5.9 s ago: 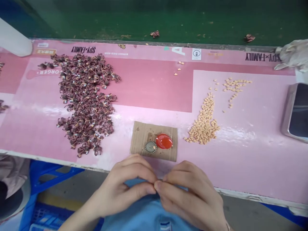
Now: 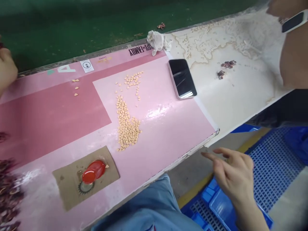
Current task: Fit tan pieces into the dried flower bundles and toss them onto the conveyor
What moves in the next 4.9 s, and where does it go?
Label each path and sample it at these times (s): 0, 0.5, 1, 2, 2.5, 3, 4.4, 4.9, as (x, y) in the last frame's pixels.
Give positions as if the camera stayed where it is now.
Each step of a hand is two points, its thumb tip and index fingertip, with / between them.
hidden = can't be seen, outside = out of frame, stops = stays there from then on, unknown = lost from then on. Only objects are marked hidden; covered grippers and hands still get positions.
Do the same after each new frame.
small tan piece: hidden hidden hidden hidden hidden hidden (90, 230) (83, 224)
right hand: (213, 163)/(199, 158) (188, 158)/(169, 184) (154, 184)/(125, 230) (144, 177)/(131, 207) (137, 159)/(132, 158) (130, 154)/(121, 159) (95, 229)/outside (88, 218)/outside

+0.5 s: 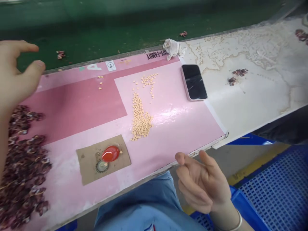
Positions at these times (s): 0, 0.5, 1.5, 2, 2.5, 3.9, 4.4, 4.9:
small tan piece: hidden hidden hidden hidden hidden (108, 197) (103, 191) (116, 155)
right hand: (198, 148)/(180, 166) (167, 164)/(140, 197) (159, 156)/(147, 178) (149, 147)/(144, 146) (142, 143)/(135, 146) (112, 198)/(119, 218) (106, 187)/(103, 208) (120, 157)/(123, 167)

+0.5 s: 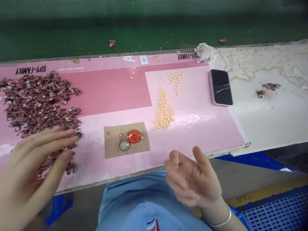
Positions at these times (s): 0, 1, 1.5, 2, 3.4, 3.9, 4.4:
small tan piece: hidden hidden hidden hidden (134, 168) (129, 163) (141, 136)
left hand: (74, 157)/(79, 146) (111, 154)/(114, 142) unknown
right hand: (195, 149)/(168, 172) (189, 140)/(178, 156) (170, 137)/(166, 135) (164, 132)/(157, 133) (137, 170)/(149, 183) (133, 160)/(134, 173) (143, 139)/(149, 146)

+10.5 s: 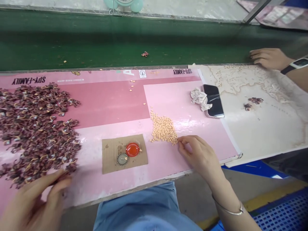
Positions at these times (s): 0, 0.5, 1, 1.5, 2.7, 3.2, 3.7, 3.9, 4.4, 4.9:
dried purple flower bundle: hidden hidden (122, 188) hidden (109, 185) (118, 178) (100, 76) (97, 57) (107, 62) (107, 62)
small tan piece: hidden hidden (133, 183) (129, 179) (125, 183) (125, 175) hidden hidden hidden hidden
small tan piece: hidden hidden hidden hidden hidden hidden hidden hidden (162, 167) (153, 161)
right hand: (182, 142)/(180, 146) (182, 141)/(181, 146) (135, 181)/(147, 195) (134, 174)/(125, 183) (127, 174)/(123, 185) (133, 181)/(125, 176) (181, 144)/(179, 142) (179, 143)/(176, 143) (166, 156)/(164, 166) (135, 186)/(126, 190)

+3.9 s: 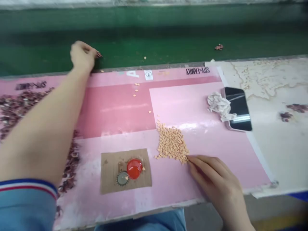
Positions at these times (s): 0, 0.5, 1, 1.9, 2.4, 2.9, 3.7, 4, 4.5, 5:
dried purple flower bundle: (98, 55) (105, 62) stops
dried purple flower bundle: (58, 212) (58, 212) (58, 212) (55, 214) (71, 211) (120, 226) (93, 179) (80, 71) (94, 65) (94, 65)
small tan piece: hidden (170, 207) (158, 191) (145, 173) (143, 171) (123, 226) (99, 178) hidden hidden hidden
left hand: (97, 42)/(95, 54) (129, 163)/(136, 168) (122, 229)/outside (61, 210)/(58, 202) (70, 216)/(71, 220) (109, 217)/(107, 221) (95, 173)/(83, 179) (85, 61)/(75, 64) (81, 58)/(75, 67) (77, 123)/(74, 112)
right hand: (191, 161)/(187, 161) (175, 190)/(173, 206) (134, 224)/(122, 230) (148, 172)/(145, 180) (146, 171)/(142, 180) (128, 218)/(123, 228) (169, 184)/(160, 175) (191, 165)/(197, 168) (202, 164)/(200, 169) (190, 163)/(193, 165)

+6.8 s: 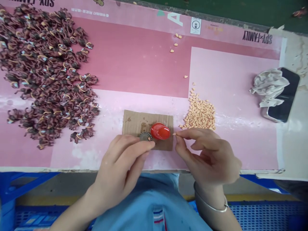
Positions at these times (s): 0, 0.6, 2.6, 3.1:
dried purple flower bundle: hidden hidden (146, 85) outside
small tan piece: (174, 134) (168, 136) hidden hidden
left hand: (139, 149)/(152, 146) (132, 148)/(145, 144) (145, 87)/(140, 82) outside
right hand: (177, 136)/(190, 157) (173, 137)/(186, 162) unknown

